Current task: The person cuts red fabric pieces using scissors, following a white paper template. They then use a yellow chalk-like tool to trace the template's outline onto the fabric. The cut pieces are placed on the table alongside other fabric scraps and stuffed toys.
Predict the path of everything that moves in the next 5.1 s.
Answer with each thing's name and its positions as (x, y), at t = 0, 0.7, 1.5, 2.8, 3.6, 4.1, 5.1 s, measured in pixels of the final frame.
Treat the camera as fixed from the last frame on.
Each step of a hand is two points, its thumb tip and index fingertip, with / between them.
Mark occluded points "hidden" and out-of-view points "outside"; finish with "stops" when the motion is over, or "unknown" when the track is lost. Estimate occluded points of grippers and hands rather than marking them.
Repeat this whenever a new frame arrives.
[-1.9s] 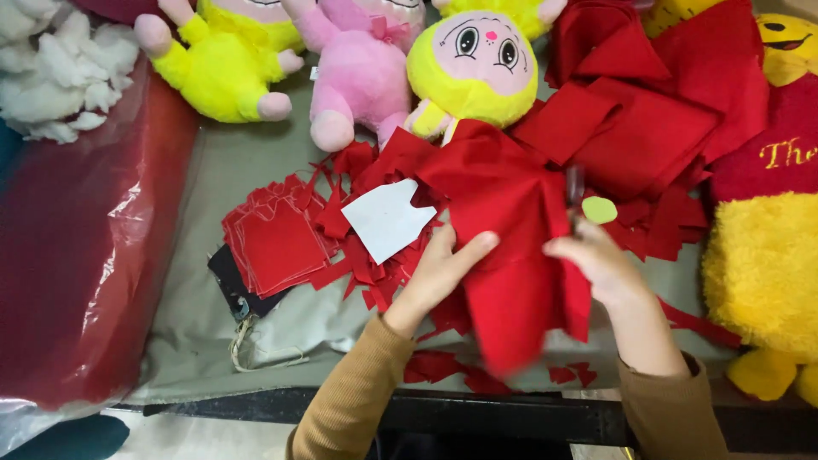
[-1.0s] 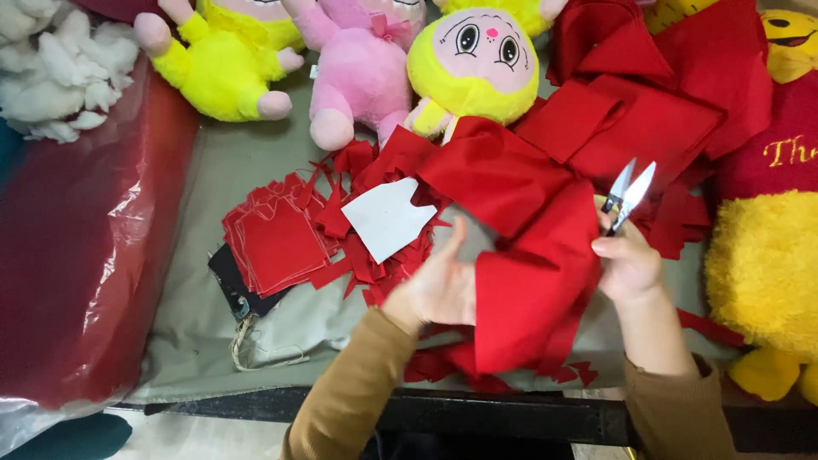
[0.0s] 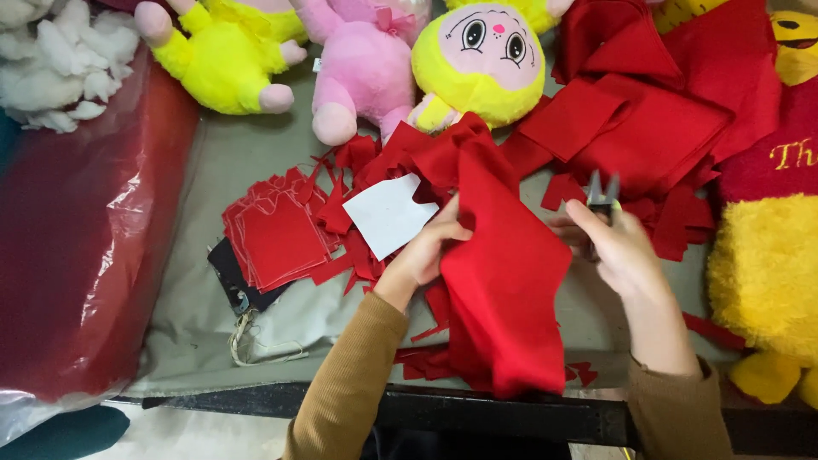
long red fabric strip: (505, 249) (508, 231) (499, 234) (500, 238) (514, 228) (516, 224) (499, 228)
black thread snips: (601, 208) (594, 203) (564, 217) (607, 201) (600, 203) (573, 221) (590, 213)
left hand: (472, 236)/(477, 183) (471, 208)/(464, 220) (460, 246)/(442, 236) (461, 233)/(450, 207) (510, 292)/(517, 258) (519, 270)/(520, 240) (474, 210)/(441, 186)
right hand: (561, 201)/(566, 220) (568, 189)/(594, 175) (523, 247)/(568, 231) (601, 214)/(623, 198) (594, 215)/(610, 199) (551, 229)/(565, 232) (549, 211)/(567, 217)

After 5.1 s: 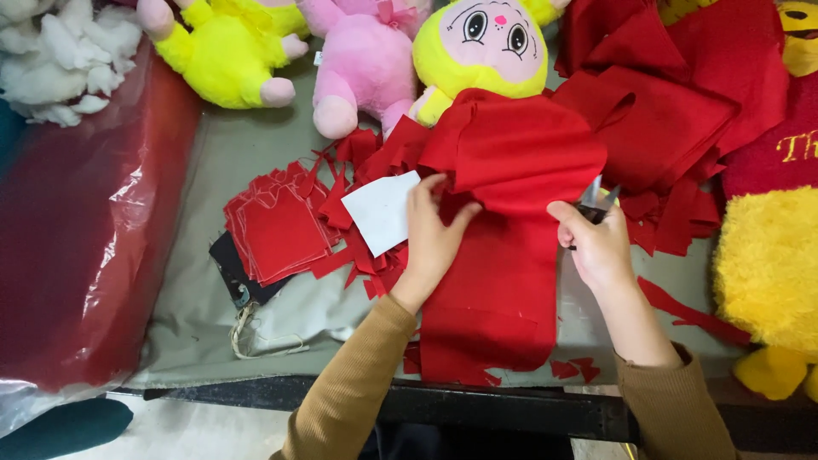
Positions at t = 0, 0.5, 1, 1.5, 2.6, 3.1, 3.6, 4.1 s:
long red fabric strip: (501, 220) (498, 223) (504, 222) (512, 223) (511, 194) (516, 214) stops
black thread snips: (594, 207) (582, 198) (576, 195) (696, 193) (646, 221) stops
white paper template: (381, 211) (381, 211) (383, 202) (403, 204) (494, 251) (519, 269) (517, 274) (517, 276)
left hand: (477, 202)/(444, 177) (475, 215)/(457, 205) (449, 235)/(430, 192) (418, 220)/(382, 168) (466, 237)/(467, 239) (498, 279)/(505, 232) (494, 293)/(502, 250) (493, 296)/(503, 254)
right hand: (553, 205)/(571, 211) (558, 198)/(570, 203) (559, 189)/(580, 185) (679, 192)/(703, 183) (519, 180)/(496, 171) (524, 261)/(529, 217) (534, 281)/(534, 230) (539, 289)/(540, 234)

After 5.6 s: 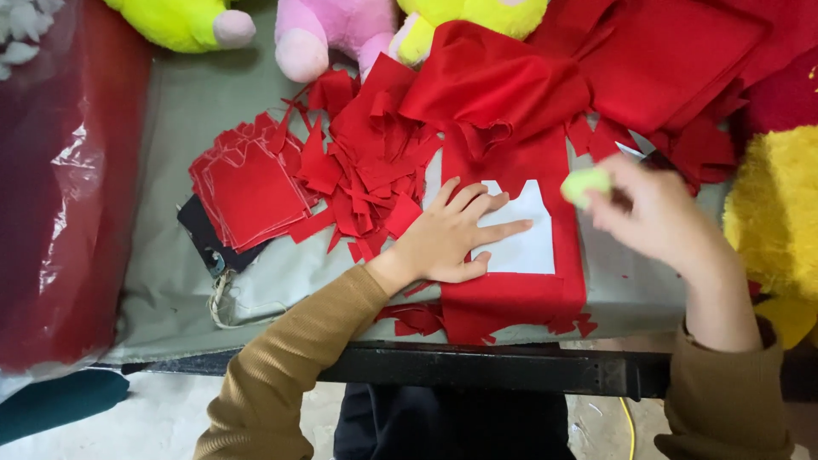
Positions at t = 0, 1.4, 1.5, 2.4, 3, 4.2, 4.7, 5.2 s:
yellow tailor's chalk: (585, 187) (546, 255) (539, 249) (513, 244) (525, 229) (469, 271) (526, 270) (556, 271)
left hand: (488, 252)/(529, 222) (492, 249)/(526, 224) (492, 248)/(526, 223) (491, 254)/(514, 231) (492, 257)/(509, 225) (492, 249)/(519, 225) stops
right hand: (592, 203)/(598, 191) (549, 262)/(545, 260) (542, 253)/(540, 256) (510, 250)/(504, 236) (521, 233)/(517, 223) (482, 270)/(470, 269) (538, 272)/(550, 275) (574, 268)/(582, 273)

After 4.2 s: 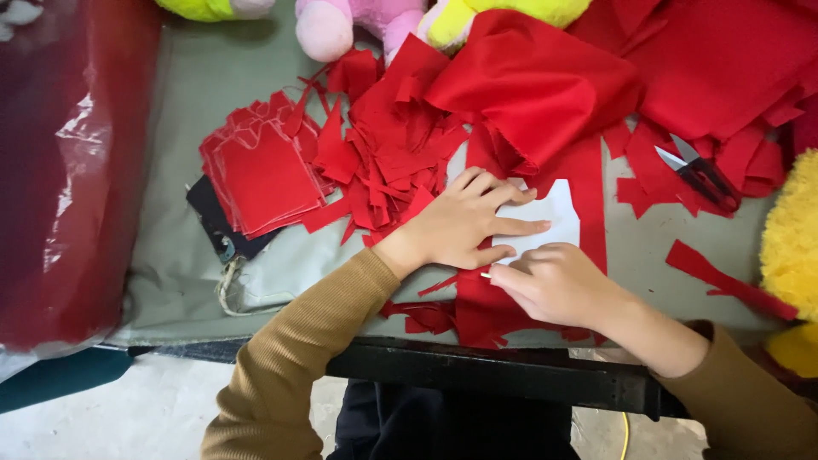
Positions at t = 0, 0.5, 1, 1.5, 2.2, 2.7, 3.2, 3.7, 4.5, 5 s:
long red fabric strip: (534, 166) (534, 166) (534, 166) (534, 166) (534, 156) (538, 131) (541, 139) stops
white paper template: (537, 227) (537, 227) (537, 227) (540, 233) (540, 224) (533, 187) (534, 186) (533, 188) (538, 190) (540, 192)
yellow tailor's chalk: (489, 275) (549, 278) (580, 281) (605, 211) (554, 139) (554, 95) (597, 166) (582, 182) (596, 183) (587, 210)
left hand: (515, 253)/(546, 230) (514, 251)/(547, 230) (513, 252)/(547, 231) (519, 247)/(549, 227) (522, 263)/(552, 215) (516, 224)/(544, 178) (517, 210)/(544, 181) (515, 214)/(542, 183) (528, 218)/(541, 184) (542, 216)/(561, 175)
right hand: (503, 275)/(490, 273) (561, 280)/(574, 284) (600, 278)/(607, 284) (601, 210)/(608, 186) (557, 133)/(560, 125) (560, 90)/(560, 83) (591, 165)/(600, 148) (580, 179)/(578, 163) (590, 181)/(601, 174) (585, 212)/(588, 201)

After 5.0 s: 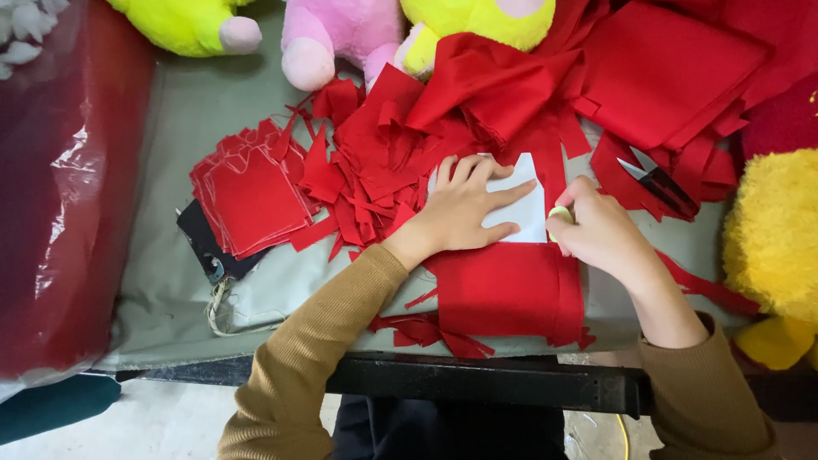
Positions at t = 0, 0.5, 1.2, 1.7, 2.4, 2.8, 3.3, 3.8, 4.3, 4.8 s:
yellow tailor's chalk: (559, 220) (555, 224) (552, 205) (563, 174) (554, 196) (558, 189) (556, 193) (557, 221) (557, 223) (556, 183)
right hand: (556, 221)/(559, 211) (552, 226)/(555, 219) (547, 207)/(555, 201) (561, 168)/(568, 159) (549, 193)/(555, 187) (551, 186)/(559, 178) (550, 189)/(557, 185) (550, 217)/(557, 219) (551, 221)/(557, 219) (547, 185)/(553, 178)

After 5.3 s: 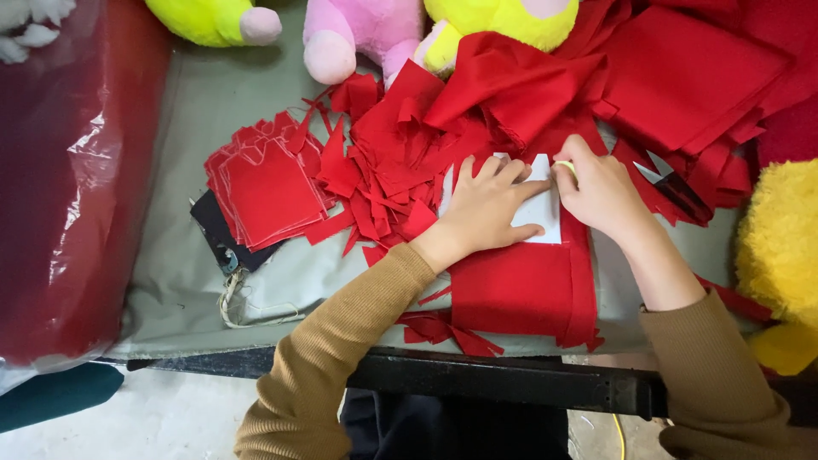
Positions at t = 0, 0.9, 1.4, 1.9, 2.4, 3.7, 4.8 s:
yellow tailor's chalk: (565, 170) (570, 150) (552, 145) (545, 146) (542, 145) (498, 143) (522, 152)
left hand: (541, 230)/(543, 187) (539, 231)/(546, 188) (540, 230)/(545, 185) (541, 229)/(546, 185) (542, 230)/(545, 188) (544, 228)/(542, 193) (542, 230)/(525, 196)
right hand: (557, 170)/(560, 163) (563, 144)/(559, 129) (555, 142)/(554, 140) (549, 143)/(548, 144) (542, 142)/(541, 144) (504, 139)/(507, 146) (528, 157)/(530, 144)

